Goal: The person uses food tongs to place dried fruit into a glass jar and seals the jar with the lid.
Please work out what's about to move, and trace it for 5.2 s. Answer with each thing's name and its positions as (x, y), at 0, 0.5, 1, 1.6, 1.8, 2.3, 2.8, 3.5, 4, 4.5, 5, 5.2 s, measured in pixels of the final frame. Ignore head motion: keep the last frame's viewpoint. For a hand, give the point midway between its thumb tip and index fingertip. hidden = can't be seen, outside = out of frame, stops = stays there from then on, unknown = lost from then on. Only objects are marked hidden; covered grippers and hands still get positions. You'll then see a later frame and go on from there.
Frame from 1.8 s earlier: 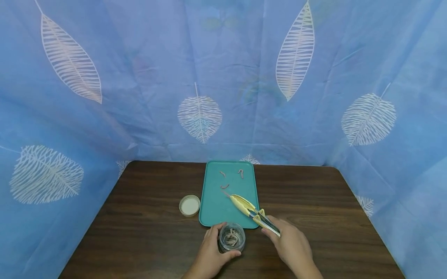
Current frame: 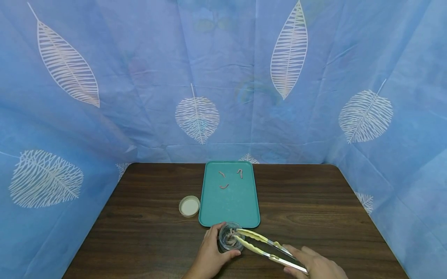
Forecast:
yellow-tipped metal food tongs: (275, 251) (272, 236) (267, 219) (254, 205) (250, 202) (245, 199) (242, 198) (240, 199) (240, 199) (245, 205) (255, 215) (255, 220)
curved dried fruit strip: (224, 188) (224, 188) (224, 188) (224, 188) (224, 188) (224, 188) (224, 188) (224, 187) (224, 187) (225, 189) (232, 196) (230, 199)
right hand: (287, 258) (286, 245) (278, 226) (268, 214) (264, 210) (257, 206) (253, 205) (252, 206) (252, 207) (257, 213) (267, 225) (269, 230)

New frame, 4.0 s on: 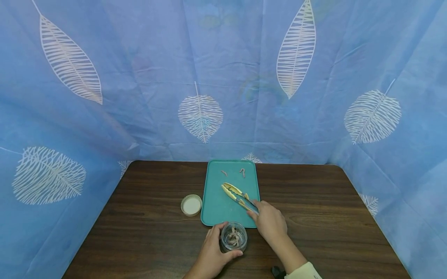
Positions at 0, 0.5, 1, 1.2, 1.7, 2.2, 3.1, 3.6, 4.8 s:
yellow-tipped metal food tongs: (243, 199) (248, 205) (257, 215) (258, 220) (261, 236) (267, 249) (270, 239) (271, 225) (264, 196)
curved dried fruit strip: (226, 186) (228, 188) (235, 195) (233, 199) (232, 213) (235, 227) hidden hidden hidden
right hand: (255, 207) (260, 213) (270, 225) (272, 231) (275, 245) (281, 259) (282, 248) (283, 235) (275, 205)

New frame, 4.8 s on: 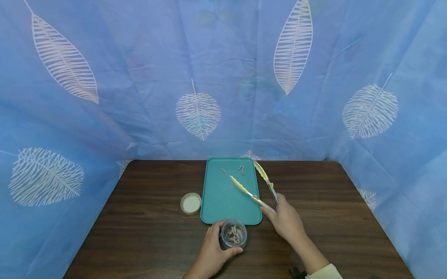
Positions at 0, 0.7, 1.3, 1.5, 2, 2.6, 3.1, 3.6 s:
yellow-tipped metal food tongs: (263, 193) (256, 187) (256, 184) (257, 184) (257, 186) (258, 191) (262, 199) (261, 210)
hooked dried fruit strip: (242, 168) (242, 168) (240, 169) (239, 169) (239, 169) (236, 173) (237, 177) (235, 189)
right hand: (274, 201) (269, 194) (270, 192) (270, 193) (270, 195) (272, 199) (275, 209) (275, 224)

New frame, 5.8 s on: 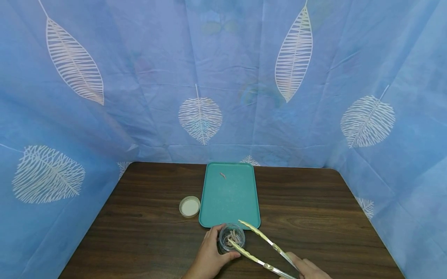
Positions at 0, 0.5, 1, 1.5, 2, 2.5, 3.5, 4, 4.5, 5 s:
yellow-tipped metal food tongs: (271, 257) (274, 244) (274, 228) (268, 209) (257, 194) (247, 190) (241, 188) (240, 187) (241, 188) (245, 192)
right hand: (287, 265) (285, 257) (286, 241) (280, 219) (268, 203) (261, 198) (252, 194) (252, 192) (254, 194) (260, 200)

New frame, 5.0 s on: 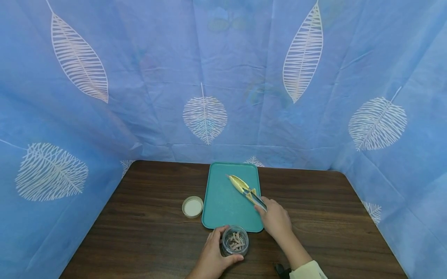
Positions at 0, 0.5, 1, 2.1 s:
yellow-tipped metal food tongs: (249, 194) (254, 207) (263, 218) (275, 254)
short dried fruit strip: (228, 176) (230, 183) (236, 193) (237, 228)
right hand: (264, 202) (269, 216) (276, 229) (288, 264)

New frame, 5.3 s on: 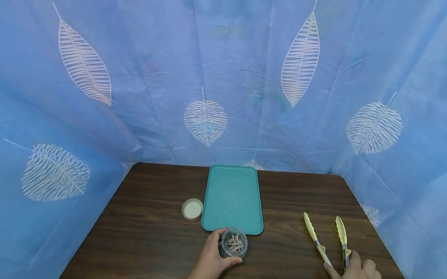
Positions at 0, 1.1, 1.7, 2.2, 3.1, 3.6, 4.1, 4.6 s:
round jar lid: (192, 209) (192, 209) (192, 209) (192, 209) (192, 209) (191, 210) (190, 210) (181, 211)
left hand: (240, 244) (240, 246) (239, 245) (231, 243) (196, 210) (195, 210) (196, 211) (187, 212)

